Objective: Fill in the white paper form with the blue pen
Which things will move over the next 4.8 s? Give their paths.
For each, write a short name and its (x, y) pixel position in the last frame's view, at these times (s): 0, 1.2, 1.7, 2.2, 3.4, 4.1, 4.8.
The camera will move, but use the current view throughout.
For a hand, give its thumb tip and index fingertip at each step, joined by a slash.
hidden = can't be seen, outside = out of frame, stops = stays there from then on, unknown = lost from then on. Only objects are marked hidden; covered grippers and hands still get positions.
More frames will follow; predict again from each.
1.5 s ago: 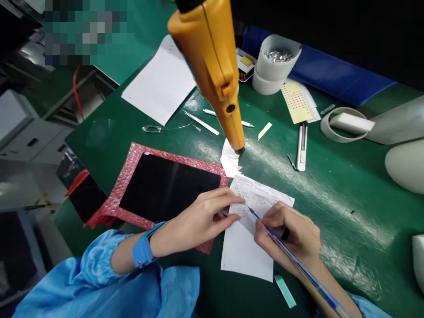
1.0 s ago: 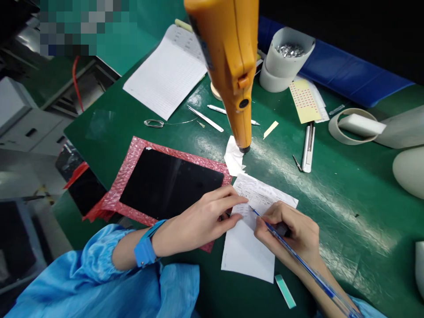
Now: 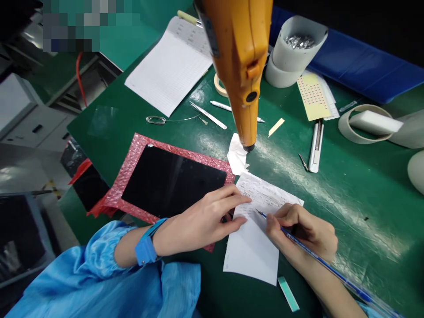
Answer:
left hand: (245, 217)/(254, 204) (245, 218)/(253, 203) (244, 216)/(254, 203) (244, 217)/(253, 202) (242, 217)/(252, 201) (244, 216)/(255, 197) (245, 217)/(256, 196)

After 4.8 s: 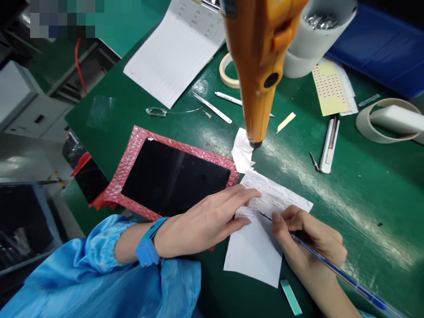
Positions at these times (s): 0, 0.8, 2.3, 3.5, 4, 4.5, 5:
blue ballpoint pen: (321, 259) (319, 257) (324, 257) (332, 268) (306, 284) (299, 281) (297, 278)
right hand: (272, 213)/(285, 240) (272, 212)/(284, 237) (272, 212)/(289, 242) (272, 211)/(288, 243) (262, 222)/(272, 250) (254, 224)/(265, 248) (254, 224)/(265, 247)

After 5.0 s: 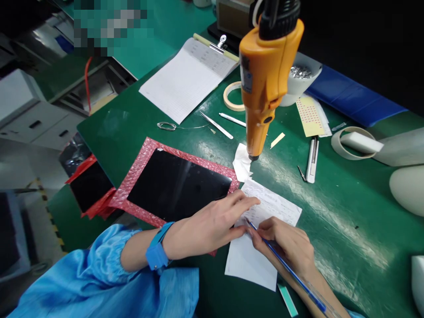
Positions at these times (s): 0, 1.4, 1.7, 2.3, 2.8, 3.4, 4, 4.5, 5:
blue ballpoint pen: (290, 270) (315, 260) (315, 259) (315, 261) (313, 262) (314, 262) (315, 261) (313, 261) (312, 261)
left hand: (242, 226)/(260, 203) (245, 225)/(256, 211) (244, 225)/(257, 210) (244, 225)/(258, 210) (245, 225)/(257, 211) (245, 226)/(256, 214) stops
right hand: (253, 226)/(262, 246) (270, 217)/(284, 245) (269, 217)/(282, 244) (267, 218)/(278, 244) (266, 218)/(277, 244) (269, 217)/(281, 244) (269, 217)/(283, 244) (266, 218)/(279, 244) (265, 218)/(277, 243)

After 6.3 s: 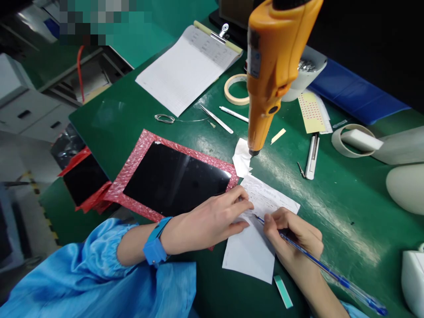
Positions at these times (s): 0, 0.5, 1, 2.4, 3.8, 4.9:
blue ballpoint pen: (311, 257) (308, 260) (304, 259) (303, 258) (302, 256) (303, 254)
right hand: (265, 214)/(275, 239) (263, 215)/(270, 237) (260, 216)/(267, 237) (260, 216)/(266, 234) (262, 216)/(269, 236) (263, 215)/(271, 237)

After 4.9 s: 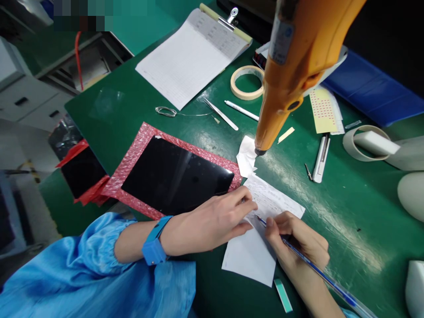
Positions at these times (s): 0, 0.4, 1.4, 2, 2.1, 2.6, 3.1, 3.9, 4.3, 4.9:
right hand: (267, 218)/(275, 242) (266, 218)/(275, 243) (266, 217)/(277, 243) (267, 219)/(274, 242) (267, 218)/(276, 242) (266, 217)/(277, 242) (276, 216)/(287, 246) (272, 218)/(284, 247) (269, 218)/(276, 244) (274, 217)/(287, 246)

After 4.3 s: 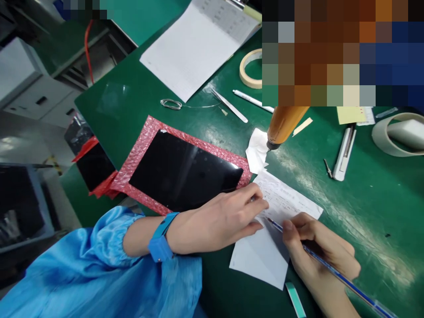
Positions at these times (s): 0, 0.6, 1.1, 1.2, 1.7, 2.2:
blue ballpoint pen: (329, 268) (334, 268) (329, 269) (328, 268) (330, 270) (336, 273)
right hand: (283, 220)/(292, 249) (289, 219)/(304, 253) (282, 219)/(294, 250) (280, 218)/(292, 248) (280, 219)/(293, 248) (281, 218)/(297, 250)

